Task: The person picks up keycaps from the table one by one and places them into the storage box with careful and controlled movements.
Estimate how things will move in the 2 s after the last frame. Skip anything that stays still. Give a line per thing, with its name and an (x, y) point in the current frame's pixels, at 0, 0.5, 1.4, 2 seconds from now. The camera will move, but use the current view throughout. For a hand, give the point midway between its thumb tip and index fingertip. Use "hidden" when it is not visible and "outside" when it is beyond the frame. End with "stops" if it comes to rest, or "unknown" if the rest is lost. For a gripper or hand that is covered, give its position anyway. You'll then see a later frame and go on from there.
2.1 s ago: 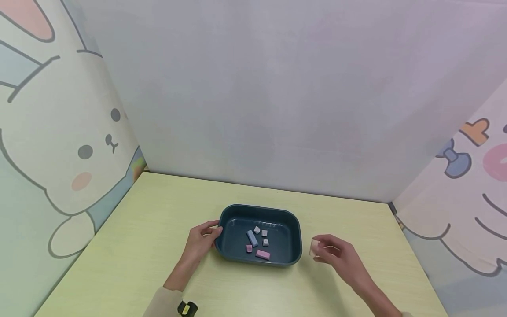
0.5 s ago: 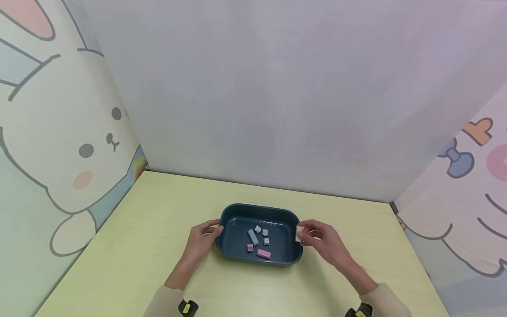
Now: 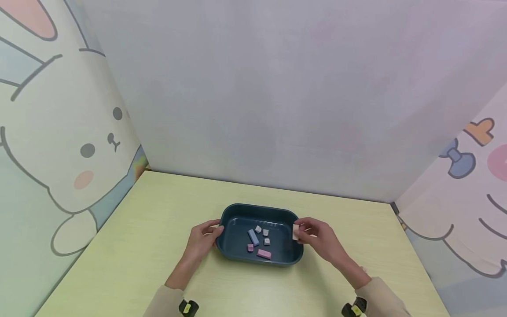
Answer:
long peach keycap: (295, 232) (291, 232) (281, 235) (276, 238)
right hand: (295, 233) (291, 232) (280, 235) (274, 239)

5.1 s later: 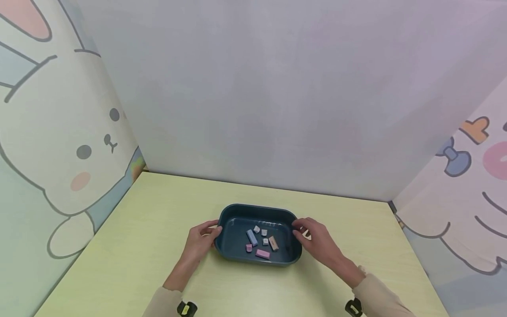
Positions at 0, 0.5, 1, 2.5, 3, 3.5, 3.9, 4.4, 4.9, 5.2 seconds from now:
right hand: (294, 233) (308, 236) (319, 241) (351, 258) (353, 264) (355, 269) (354, 271) (352, 275) (350, 273) (349, 269)

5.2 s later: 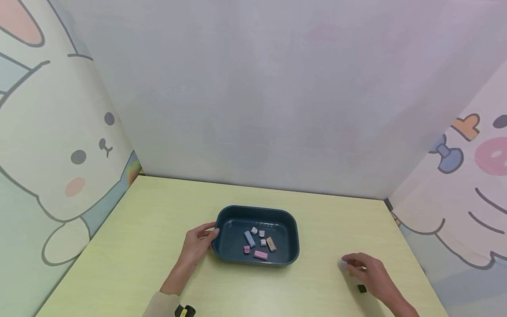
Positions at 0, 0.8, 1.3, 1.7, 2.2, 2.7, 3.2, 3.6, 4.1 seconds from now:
small light blue keycap: (344, 264) (341, 255) (339, 250) (334, 245) (329, 239) (321, 232) (316, 228) (310, 224) (301, 221)
right hand: (347, 268) (343, 256) (341, 251) (337, 246) (331, 240) (324, 234) (317, 230) (311, 226) (302, 222)

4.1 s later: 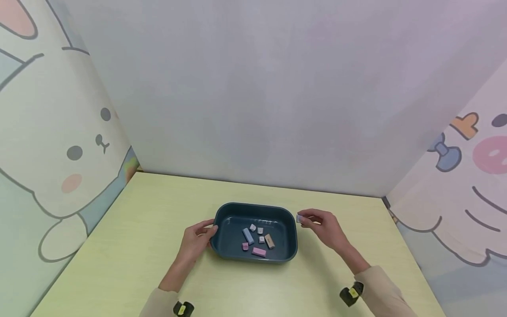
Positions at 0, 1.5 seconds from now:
small light blue keycap: (299, 218) (281, 215)
right hand: (301, 220) (281, 217)

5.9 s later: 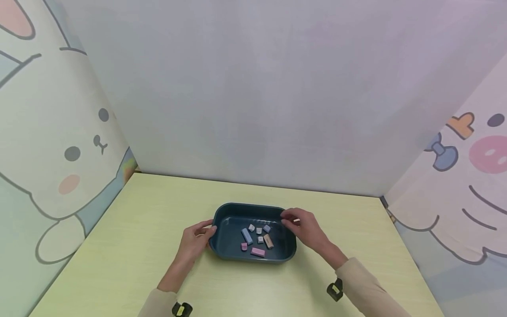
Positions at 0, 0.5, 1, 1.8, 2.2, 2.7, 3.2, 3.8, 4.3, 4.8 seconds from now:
right hand: (283, 222) (294, 224) (305, 226) (323, 234) (333, 240) (343, 246) (355, 253) (360, 262) stops

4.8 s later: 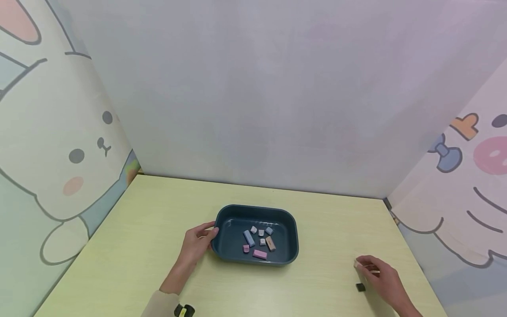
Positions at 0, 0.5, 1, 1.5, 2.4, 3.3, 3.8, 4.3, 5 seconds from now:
small beige keycap: (356, 264) (356, 262) (356, 257) (354, 251) (340, 239) (321, 229) (314, 223) (305, 217) (294, 215)
right hand: (361, 267) (361, 264) (359, 258) (356, 252) (343, 240) (323, 230) (314, 225) (306, 220) (293, 216)

